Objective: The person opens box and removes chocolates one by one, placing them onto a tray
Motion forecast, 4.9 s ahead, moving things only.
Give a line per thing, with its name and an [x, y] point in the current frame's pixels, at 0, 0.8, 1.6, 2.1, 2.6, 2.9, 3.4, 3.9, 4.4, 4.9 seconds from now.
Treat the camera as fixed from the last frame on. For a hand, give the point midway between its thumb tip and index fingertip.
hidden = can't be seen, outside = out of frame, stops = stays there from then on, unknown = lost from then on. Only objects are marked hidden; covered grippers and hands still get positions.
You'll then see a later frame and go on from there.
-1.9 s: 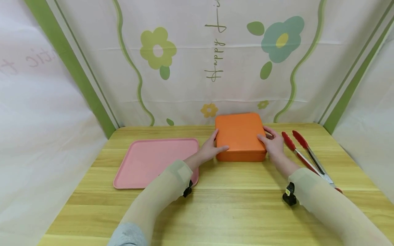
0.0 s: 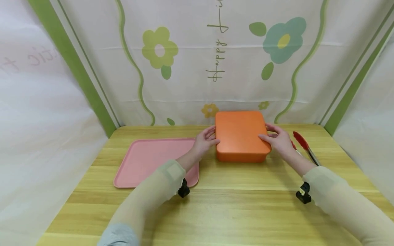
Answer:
orange square box lid: [242, 132] [245, 139] [249, 157] [251, 169] [252, 184] [252, 189] [249, 190] stops
left hand: [218, 133] [218, 138] [219, 154] [220, 164] [221, 179] [220, 184] stops
right hand: [264, 128] [268, 133] [275, 146] [278, 159] [278, 174] [276, 178] [272, 179] [270, 179] stops

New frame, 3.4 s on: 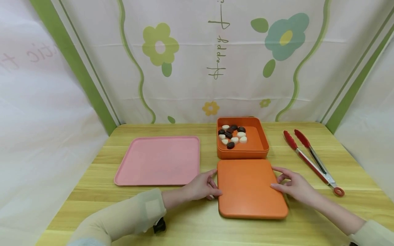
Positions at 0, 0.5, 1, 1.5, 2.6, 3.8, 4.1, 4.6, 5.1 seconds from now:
left hand: [220, 182] [220, 182] [219, 182] [219, 181] [217, 145] [221, 142] stops
right hand: [273, 177] [272, 178] [270, 178] [271, 180] [279, 155] [309, 149] [313, 152] [310, 153] [312, 151]

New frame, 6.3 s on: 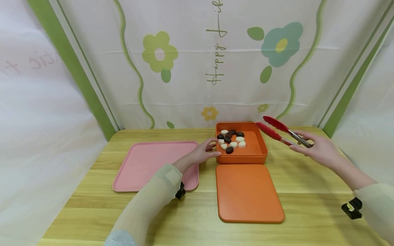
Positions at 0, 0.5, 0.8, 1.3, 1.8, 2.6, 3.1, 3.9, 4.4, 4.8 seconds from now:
red-tipped metal tongs: [295, 139] [277, 145] [269, 144] [265, 139] [263, 144] [261, 144] [262, 143] [266, 138] [256, 133] [237, 136]
dark oval chocolate: [230, 150] [230, 150] [230, 150] [230, 150] [230, 150] [230, 150] [230, 149] [227, 139] [219, 135] [204, 137]
right hand: [294, 140] [277, 147] [270, 147] [265, 142] [261, 146] [259, 146] [260, 146] [263, 140] [254, 135] [239, 137]

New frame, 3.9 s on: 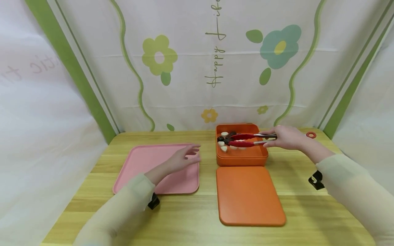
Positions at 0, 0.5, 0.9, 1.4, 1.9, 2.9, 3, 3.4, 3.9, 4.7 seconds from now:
red-tipped metal tongs: [263, 139] [254, 136] [237, 137] [217, 142] [198, 145] [175, 149] [174, 150] [171, 150] [168, 151] [173, 146]
dark oval chocolate: [227, 141] [218, 137] [204, 139] [185, 145] [167, 150] [148, 153] [147, 154] [145, 154] stops
left hand: [201, 153] [157, 160] [129, 166] [121, 171] [120, 175] stops
right hand: [263, 142] [253, 137] [238, 139] [217, 144] [196, 146] [173, 150] [172, 151] [169, 152] [166, 153] [169, 147]

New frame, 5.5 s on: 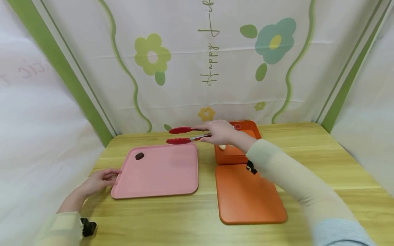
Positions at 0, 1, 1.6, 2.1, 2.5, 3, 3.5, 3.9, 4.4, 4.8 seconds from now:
red-tipped metal tongs: [199, 134] [254, 131] [261, 137] [259, 139] [259, 140] [262, 139] [257, 136] [236, 137] [212, 142] [197, 143]
white oval chocolate: [232, 144] [232, 144] [232, 144] [232, 144] [232, 146] [232, 143] [223, 139] [203, 141] [181, 148] [167, 150]
right hand: [196, 135] [255, 134] [261, 140] [259, 141] [259, 143] [262, 142] [257, 139] [236, 140] [209, 144] [194, 146]

